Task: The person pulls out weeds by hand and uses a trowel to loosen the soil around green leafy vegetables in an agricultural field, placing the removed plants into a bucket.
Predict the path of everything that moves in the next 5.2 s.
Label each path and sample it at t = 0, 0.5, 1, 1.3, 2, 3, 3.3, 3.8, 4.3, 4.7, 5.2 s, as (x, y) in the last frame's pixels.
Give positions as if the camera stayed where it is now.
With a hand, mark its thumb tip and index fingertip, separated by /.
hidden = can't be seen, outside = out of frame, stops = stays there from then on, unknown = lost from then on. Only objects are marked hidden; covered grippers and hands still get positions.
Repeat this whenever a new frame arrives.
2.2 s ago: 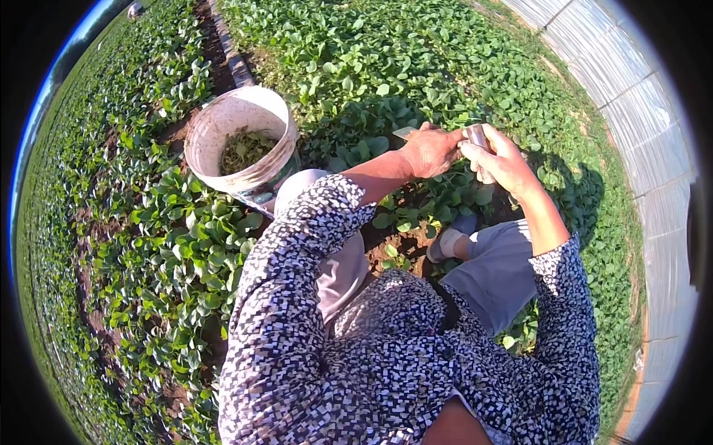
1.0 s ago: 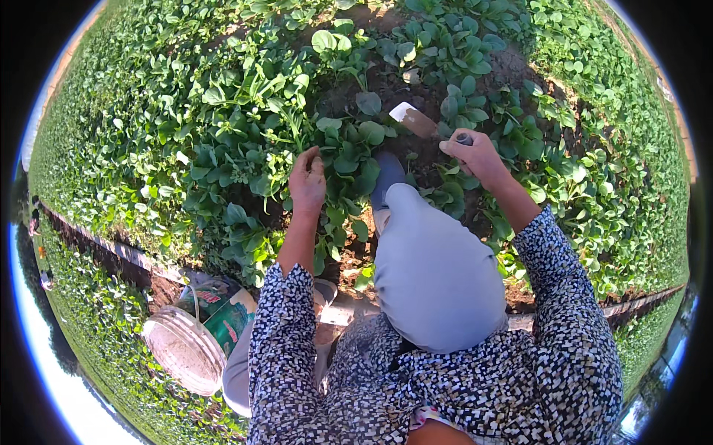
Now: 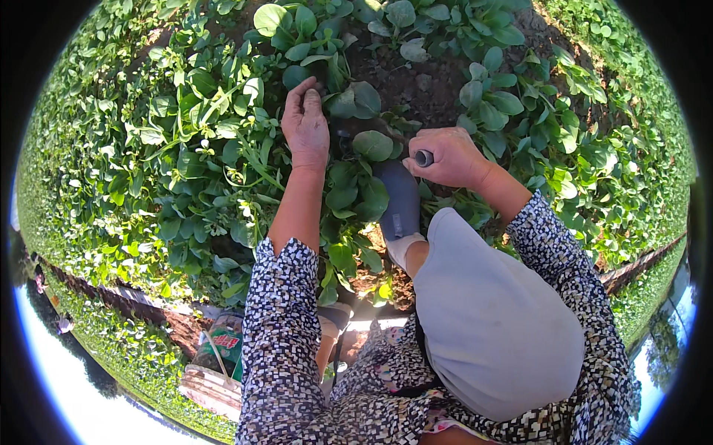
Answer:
metal hand trowel: (408, 149) (420, 113) (418, 160) (418, 161) (399, 154) (386, 158) (398, 172) (379, 161) (382, 161) (362, 163) (436, 139)
bunch of leafy weeds: hidden hidden hidden hidden (309, 145) (295, 131) (319, 107) (286, 139) (287, 129) (273, 141) (350, 120)
left hand: (316, 90)/(317, 80) (374, 208)/(376, 178) (368, 215)/(363, 194) (359, 144)/(349, 135) (303, 165)/(301, 161) (311, 140)/(291, 133) (335, 124)/(310, 110) (302, 142)/(294, 134) (300, 139)/(274, 136) (282, 143)/(279, 138) (362, 140)/(357, 146)
right hand: (412, 164)/(427, 158) (440, 151)/(452, 154) (442, 190)/(457, 189) (437, 188)/(450, 189) (418, 173)/(433, 169) (406, 182)/(417, 180) (402, 185)/(413, 183) (376, 169)/(388, 169) (379, 171)/(391, 170) (355, 173)/(367, 171) (467, 180)/(485, 182)

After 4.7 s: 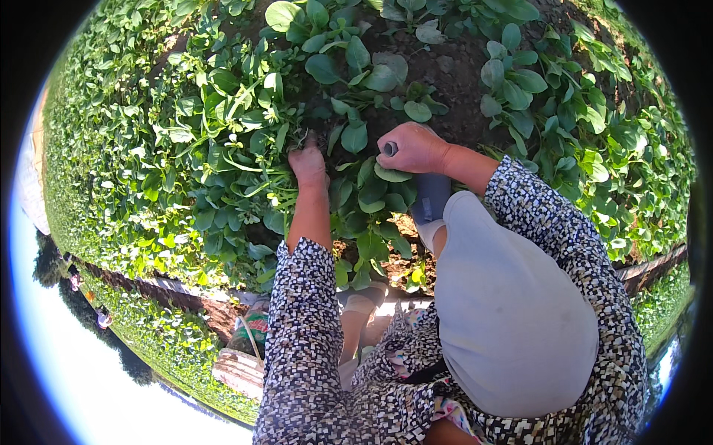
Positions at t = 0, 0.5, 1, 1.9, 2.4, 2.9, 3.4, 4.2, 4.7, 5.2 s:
metal hand trowel: (389, 147) (460, 121) (483, 148) (492, 165) (481, 144) (466, 117) (402, 142) (406, 138) (423, 150) (386, 149)
bunch of leafy weeds: (301, 129) (375, 105) (402, 106) (404, 105) (285, 113) (297, 141) (379, 178) (315, 123) (385, 134) (285, 141)
left hand: (310, 131)/(306, 126) (387, 125)/(383, 130) (399, 130)/(390, 124) (398, 129)/(391, 118) (294, 105)/(302, 103) (318, 135)/(320, 131) (391, 199)/(385, 185) (347, 132)/(347, 134) (373, 154)/(365, 149) (295, 148)/(298, 148)
right hand: (382, 157)/(394, 155) (494, 162)/(512, 165) (517, 176)/(530, 173) (486, 172)/(496, 166) (518, 174)/(530, 171) (491, 148)/(503, 164) (443, 171)/(460, 168) (437, 163)/(446, 159) (438, 167)/(450, 163) (402, 168)/(418, 162)

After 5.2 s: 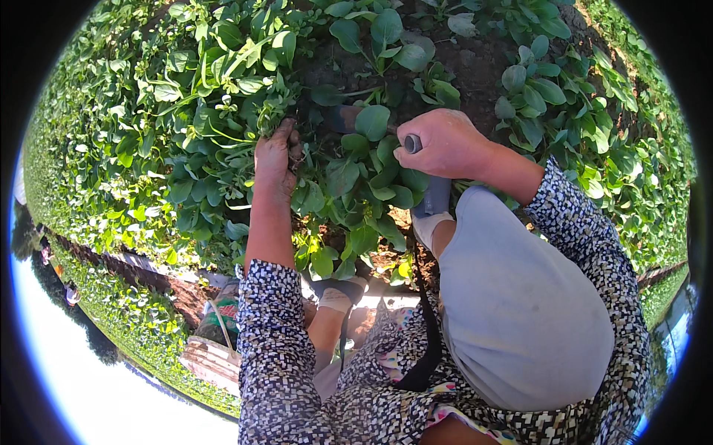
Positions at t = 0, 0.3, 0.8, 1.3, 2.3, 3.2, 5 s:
metal hand trowel: (392, 131) (401, 147) (399, 134) (391, 145) (368, 153) (384, 151) (360, 137)
bunch of leafy weeds: (278, 111) (337, 126) (324, 124) (339, 133) (308, 116) (296, 76) (277, 92)
left hand: (288, 120)/(291, 121) (358, 145)/(326, 139) (332, 143)/(322, 141) (347, 152)/(339, 143) (300, 137)/(294, 126) (316, 104)/(305, 91) (299, 99)/(276, 98)
right hand: (408, 153)/(425, 150) (432, 177)/(448, 171) (432, 160)/(446, 155) (406, 159)/(422, 153) (370, 158)/(381, 157) (384, 159)/(395, 156) (363, 142)/(374, 143)

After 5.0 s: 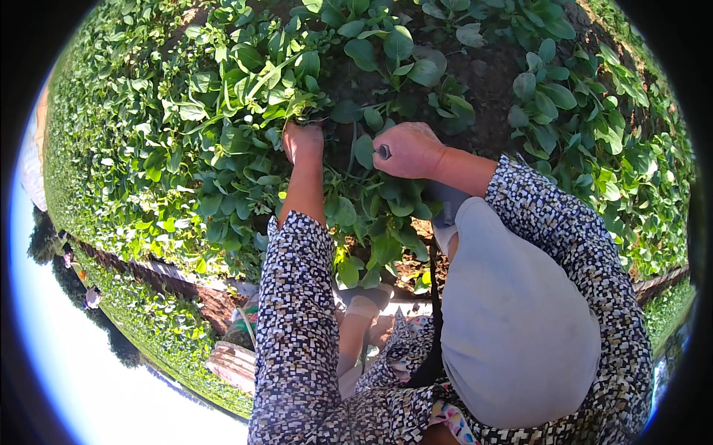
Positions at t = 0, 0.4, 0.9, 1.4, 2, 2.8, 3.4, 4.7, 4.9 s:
metal hand trowel: (381, 151) (392, 157) (400, 141) (412, 164) (400, 167) (400, 179) (398, 184) (393, 187) (408, 185)
bunch of leafy weeds: (299, 109) (264, 166) (205, 387) hidden hidden hidden hidden hidden hidden
long-bladed grass weed clump: hidden hidden hidden hidden (322, 187) (312, 193) (303, 198) (300, 198) (298, 208)
left hand: (320, 115)/(298, 114) (270, 149)/(280, 141) (205, 376)/(209, 374) (219, 286)/(210, 277) (375, 230)/(371, 213) (344, 202)/(347, 189) (336, 200)/(335, 189) (339, 202)/(337, 195) (313, 222)/(309, 217)
right hand: (384, 156)/(394, 157) (391, 161)/(398, 161) (388, 151)/(399, 145) (417, 176)/(428, 173) (430, 180)/(437, 175) (430, 204)/(437, 199) (422, 208)/(428, 204) (411, 205)/(423, 205) (428, 206)/(440, 202)

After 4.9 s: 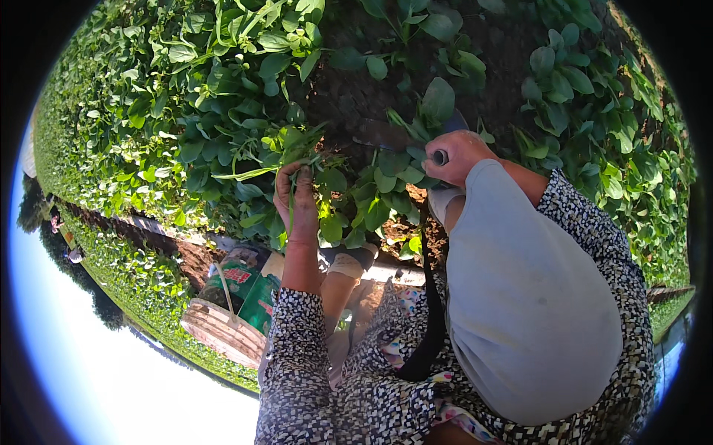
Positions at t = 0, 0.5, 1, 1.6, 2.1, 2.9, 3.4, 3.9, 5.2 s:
metal hand trowel: (408, 142) (384, 146) (383, 154) (397, 158) (394, 157) (385, 158) (398, 169) (349, 171) (380, 160)
left hand: (301, 172)/(296, 167) (297, 179)/(294, 176) (348, 189)/(344, 176) (347, 157)/(334, 157) (285, 173)/(286, 168) (218, 255)/(209, 247) (291, 173)/(289, 163) (289, 167)/(282, 163) (289, 162)/(285, 154)
right hand: (427, 167)/(440, 165) (415, 171)/(421, 168) (411, 169)/(422, 163) (399, 165)/(410, 162) (398, 165)/(406, 159) (399, 172)/(410, 164) (399, 177)/(410, 169) (354, 174)/(362, 167) (384, 170)/(394, 163)

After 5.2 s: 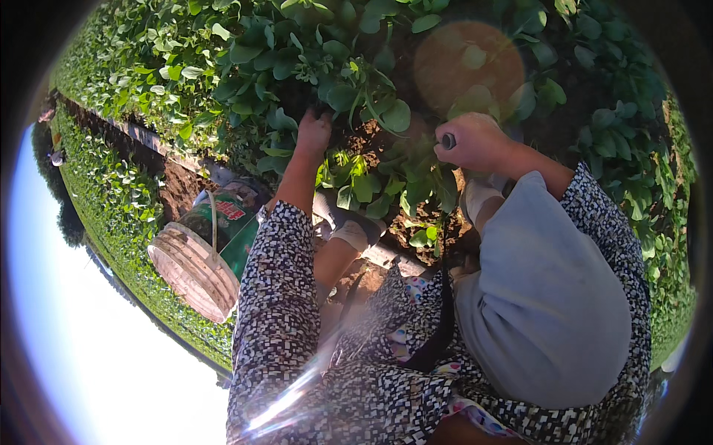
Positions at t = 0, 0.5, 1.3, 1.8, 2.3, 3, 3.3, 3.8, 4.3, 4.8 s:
metal hand trowel: (443, 139) (439, 136) (392, 152) (370, 157) (387, 145) (403, 140) (416, 136) (424, 139) (438, 137) (469, 142)
left hand: (332, 111)/(328, 102) (323, 84)/(328, 83) (330, 159)/(320, 155) (347, 175)/(334, 162) (334, 163)/(326, 158) (232, 130)/(234, 126) (363, 147)/(367, 141) (344, 170)/(345, 160) (334, 161)/(328, 156) (403, 148)/(388, 137)
right hand: (446, 149)/(454, 147) (437, 146)/(447, 145) (399, 163)/(398, 156) (396, 173)/(395, 169) (388, 167)/(394, 165) (409, 154)/(411, 147) (420, 151)/(424, 145) (424, 152)/(435, 147) (432, 148)/(443, 144) (469, 156)/(480, 154)

